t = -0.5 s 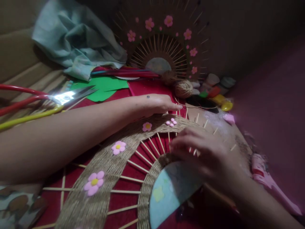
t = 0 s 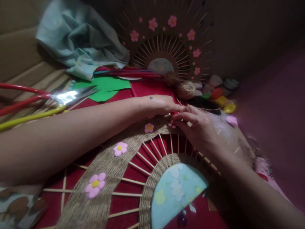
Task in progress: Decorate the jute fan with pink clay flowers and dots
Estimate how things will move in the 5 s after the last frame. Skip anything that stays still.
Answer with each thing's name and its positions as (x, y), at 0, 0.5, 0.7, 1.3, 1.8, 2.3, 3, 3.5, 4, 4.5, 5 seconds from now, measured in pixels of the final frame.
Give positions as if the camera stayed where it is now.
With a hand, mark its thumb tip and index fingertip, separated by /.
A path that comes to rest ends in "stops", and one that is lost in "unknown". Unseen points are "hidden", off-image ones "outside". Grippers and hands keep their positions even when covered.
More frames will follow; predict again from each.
left hand: (185, 111)/(173, 119) (185, 112)/(174, 117) (186, 112)/(174, 119) (184, 119)/(179, 118) (185, 111)/(183, 114) (184, 107)/(181, 112) (179, 111)/(181, 107) (180, 110)/(181, 108) (179, 108)/(178, 110) (180, 108)/(179, 114) (179, 107)/(179, 117)
right hand: (174, 120)/(172, 122) (177, 122)/(167, 124) (178, 124)/(167, 124) (191, 129)/(180, 119) (190, 131)/(187, 114) (181, 138)/(178, 114) (182, 139)/(176, 118) (187, 139)/(186, 115) (185, 140)/(179, 122) (191, 136)/(192, 111) (189, 135)/(188, 112)

